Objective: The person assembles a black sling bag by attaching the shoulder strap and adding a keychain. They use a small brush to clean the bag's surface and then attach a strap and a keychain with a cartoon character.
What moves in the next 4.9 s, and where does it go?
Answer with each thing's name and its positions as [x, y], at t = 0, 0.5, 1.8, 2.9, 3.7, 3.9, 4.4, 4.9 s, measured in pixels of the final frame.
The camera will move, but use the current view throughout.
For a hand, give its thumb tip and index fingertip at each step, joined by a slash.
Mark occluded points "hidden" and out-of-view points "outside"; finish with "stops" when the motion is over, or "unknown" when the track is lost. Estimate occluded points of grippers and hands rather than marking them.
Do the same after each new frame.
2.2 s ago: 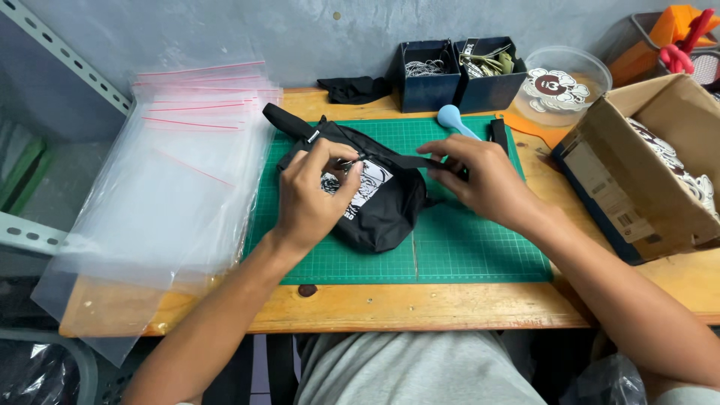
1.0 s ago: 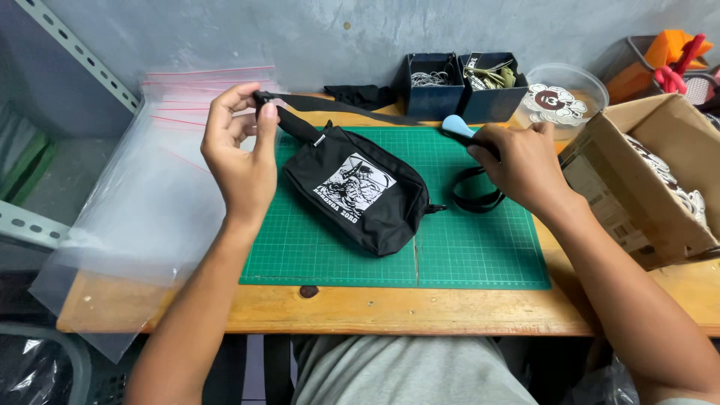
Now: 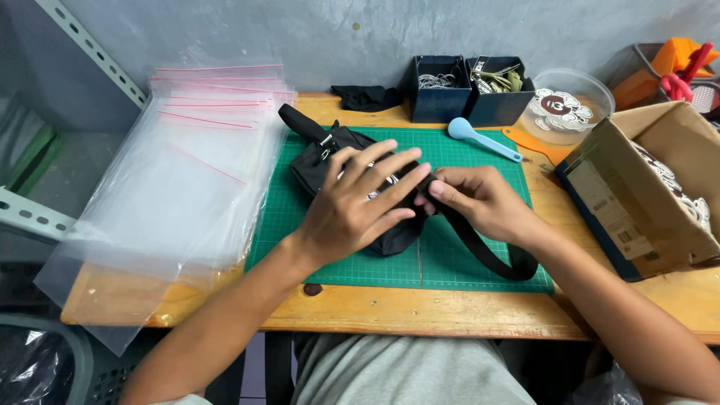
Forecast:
black shoulder strap with clips: [464, 231] [451, 220] [430, 144] [452, 91] [404, 157] [403, 134] [359, 134] [345, 133]
left hand: [417, 209]/[429, 169] [407, 201]/[403, 178] [335, 139]/[328, 121] [279, 99]/[283, 100] [237, 87]/[246, 98] [225, 86]/[241, 102] [190, 86]/[213, 104] [188, 86]/[211, 103]
right hand: [426, 185]/[425, 210] [418, 208]/[417, 184] [489, 146]/[486, 158] [526, 98]/[539, 120] [477, 214]/[463, 217] [510, 169]/[485, 189] [449, 219]/[429, 160] [412, 218]/[406, 180]

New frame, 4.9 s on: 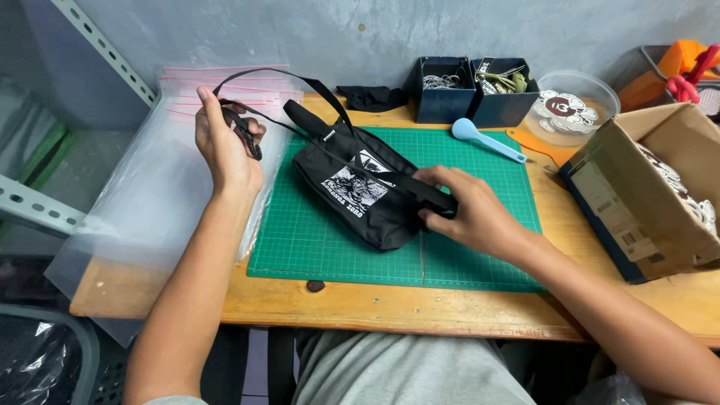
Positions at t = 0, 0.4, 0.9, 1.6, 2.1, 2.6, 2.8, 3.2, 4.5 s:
black shoulder strap with clips: [351, 133] [336, 132] [337, 115] [366, 95] [376, 109] [404, 137] [420, 141] [476, 168] [492, 169]
left hand: [199, 85]/[220, 102] [153, 84]/[182, 96] [120, 81]/[161, 92] [174, 68]/[188, 106] [217, 82]/[217, 98] [291, 115]/[303, 103] [349, 150]/[362, 125] [399, 197]/[405, 169] [395, 189]/[402, 180]
right hand: [417, 217]/[411, 180] [471, 174]/[475, 106] [501, 155]/[500, 96] [545, 119]/[532, 103] [524, 134]/[524, 134] [486, 186]/[490, 174] [464, 174]/[473, 147] [405, 201]/[399, 177] [412, 187]/[414, 172]

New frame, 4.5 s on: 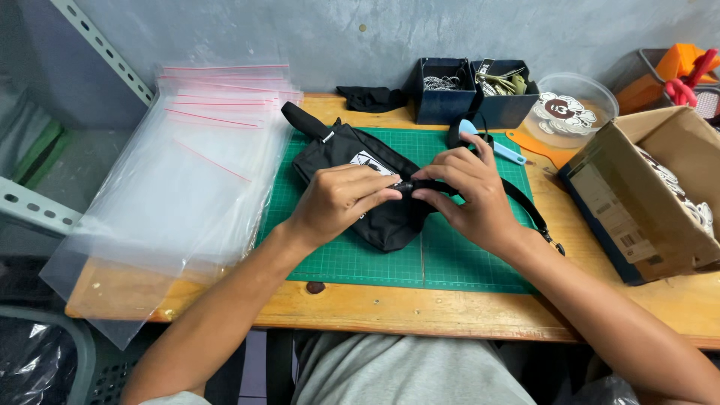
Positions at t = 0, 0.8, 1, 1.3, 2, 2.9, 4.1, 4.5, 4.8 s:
black sling bag with white print: [364, 180] [371, 219] [373, 222] [372, 227] [370, 223] [367, 224] [362, 218] stops
black shoulder strap with clips: [493, 171] [497, 166] [495, 163] [465, 163] [452, 163] [462, 154] [447, 185] stops
left hand: [396, 190]/[403, 181] [348, 154]/[335, 141] [352, 152]/[341, 152] [345, 157]/[345, 162] [348, 152]/[342, 154] [347, 147]/[339, 149] [340, 144]/[335, 144] [335, 143]/[331, 141] [357, 145]/[360, 134]
right hand: [412, 188]/[415, 173] [431, 184]/[429, 186] [414, 170]/[413, 169] [374, 146]/[372, 145] [359, 142]/[349, 134] [365, 144]/[361, 142] [376, 137]/[373, 127] [380, 130]/[380, 132] [373, 131]/[374, 135]

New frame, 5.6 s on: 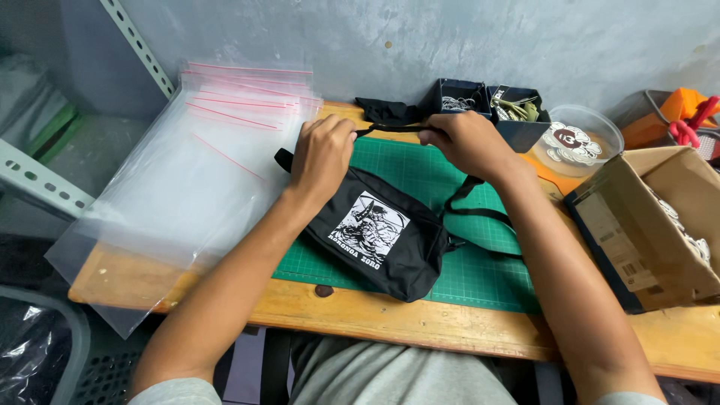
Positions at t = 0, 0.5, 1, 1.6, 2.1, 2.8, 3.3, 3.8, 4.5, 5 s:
black sling bag with white print: [371, 231] [371, 231] [371, 231] [371, 231] [371, 231] [371, 231] [371, 231] [379, 227] [387, 223] [389, 225]
black shoulder strap with clips: [464, 189] [469, 164] [446, 171] [416, 113] [428, 98] [412, 128] [420, 132] [413, 129] [414, 130] [407, 125]
left hand: [353, 137]/[355, 133] [329, 135]/[327, 134] [372, 141]/[373, 136] [318, 118]/[317, 116] [307, 118]/[304, 123] [486, 204]/[467, 203] [496, 220]/[490, 236] [468, 241]/[466, 233] [479, 247]/[470, 245] [477, 225]/[476, 217]
right hand: [425, 135]/[425, 135] [442, 115]/[443, 128] [406, 139]/[413, 148] [470, 115]/[465, 136] [546, 83]/[542, 110] [502, 148]/[486, 155] [511, 142]/[495, 163] [484, 160]/[475, 182] [464, 171]/[459, 192] [495, 149]/[480, 169]

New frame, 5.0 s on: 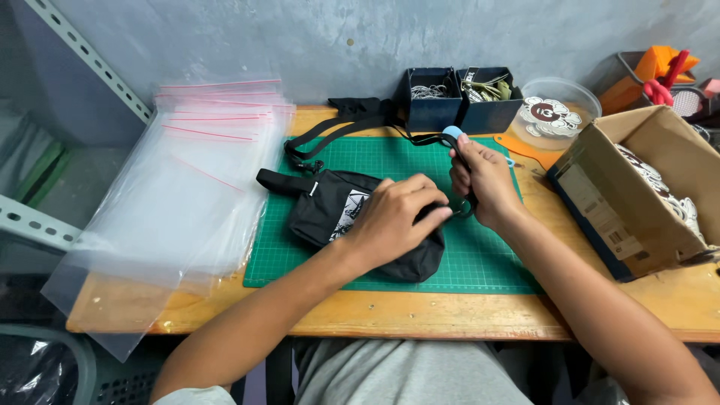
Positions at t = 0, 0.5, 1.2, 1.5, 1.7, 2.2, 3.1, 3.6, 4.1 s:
black sling bag with white print: [364, 223] [372, 226] [376, 239] [373, 239] [371, 234] stops
black shoulder strap with clips: [371, 121] [369, 126] [356, 130] [356, 139] [371, 150] [380, 160] [382, 167] stops
left hand: [447, 213]/[447, 205] [375, 173]/[387, 137] [377, 190]/[379, 184] [366, 189]/[356, 183] [352, 183]/[342, 176] [351, 179]/[346, 173] [357, 179]/[347, 166] [353, 172]/[353, 163] [352, 170]/[351, 158]
right hand: [460, 134]/[449, 156] [434, 166]/[434, 183] [422, 164]/[414, 159] [396, 162]/[389, 148] [401, 168]/[406, 160] [407, 167]/[407, 156] [405, 176]/[401, 168] [406, 174]/[402, 157] [418, 172]/[415, 170]

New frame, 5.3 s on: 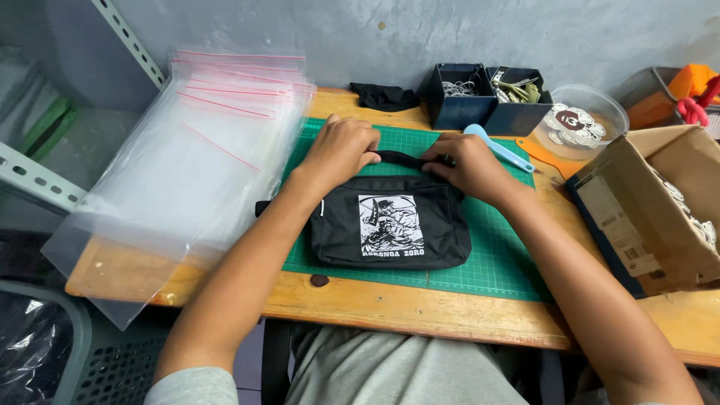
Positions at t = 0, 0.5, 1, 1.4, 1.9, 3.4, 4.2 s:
black sling bag with white print: [390, 224] [394, 226] [411, 214] [404, 218] [403, 219] [417, 197] [437, 191]
black shoulder strap with clips: [401, 159] [409, 157] [423, 142] hidden hidden hidden hidden
left hand: [374, 160]/[369, 152] [382, 180]/[377, 176] [405, 157]/[411, 153] [421, 151]/[408, 154] [420, 157]/[415, 156] [394, 130]/[377, 148] [423, 131]/[415, 158]
right hand: [423, 170]/[423, 161] [435, 165]/[437, 156] [443, 156]/[443, 146] [438, 199]/[437, 193] [443, 203]/[432, 198] [441, 152]/[443, 167] [461, 119]/[462, 148]

